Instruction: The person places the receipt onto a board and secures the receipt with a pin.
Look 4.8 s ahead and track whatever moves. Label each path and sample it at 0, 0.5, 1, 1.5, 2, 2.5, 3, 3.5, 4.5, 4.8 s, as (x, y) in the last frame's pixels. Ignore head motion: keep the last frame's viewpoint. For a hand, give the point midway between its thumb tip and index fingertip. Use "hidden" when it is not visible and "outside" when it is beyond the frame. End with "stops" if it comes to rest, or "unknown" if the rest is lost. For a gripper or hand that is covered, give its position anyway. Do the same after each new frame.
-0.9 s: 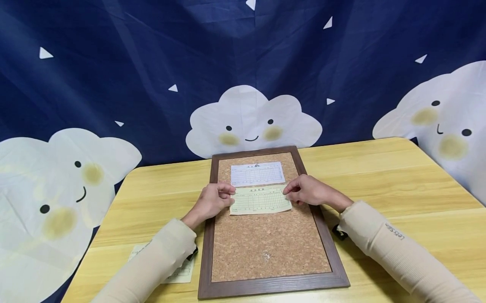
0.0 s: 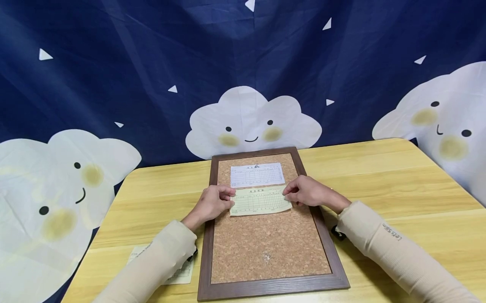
right hand: (284, 198) (284, 199) (285, 200) (285, 200) (285, 201) (286, 201) (288, 201) (288, 200) (294, 197) (299, 196)

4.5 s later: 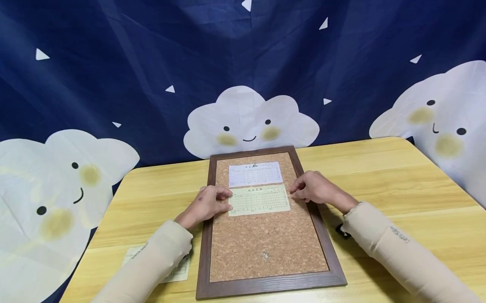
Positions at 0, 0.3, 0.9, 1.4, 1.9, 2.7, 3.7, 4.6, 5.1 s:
right hand: (292, 196) (297, 195) (308, 191) (316, 187) (321, 184) (326, 185) (328, 189) stops

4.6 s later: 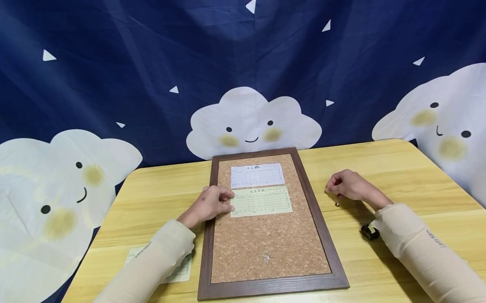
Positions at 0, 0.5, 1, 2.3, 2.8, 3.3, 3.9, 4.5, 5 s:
small metal pushpin: (327, 191) (326, 190) (323, 189) (315, 184) (312, 182) (309, 181) (304, 180) (298, 179) (291, 182)
right hand: (328, 192) (328, 192) (325, 189) (316, 184) (313, 183) (310, 181) (305, 180) (299, 180) (293, 180)

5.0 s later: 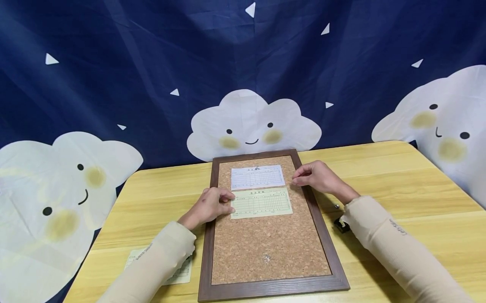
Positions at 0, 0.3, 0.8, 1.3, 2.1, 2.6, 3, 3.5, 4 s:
small metal pushpin: (291, 183) (289, 183) (286, 181) (282, 180) (272, 182) (266, 182) (264, 182) (261, 183) (257, 185)
right hand: (293, 182) (290, 182) (287, 181) (282, 180) (272, 181) (266, 182) (264, 182) (261, 183) (257, 185)

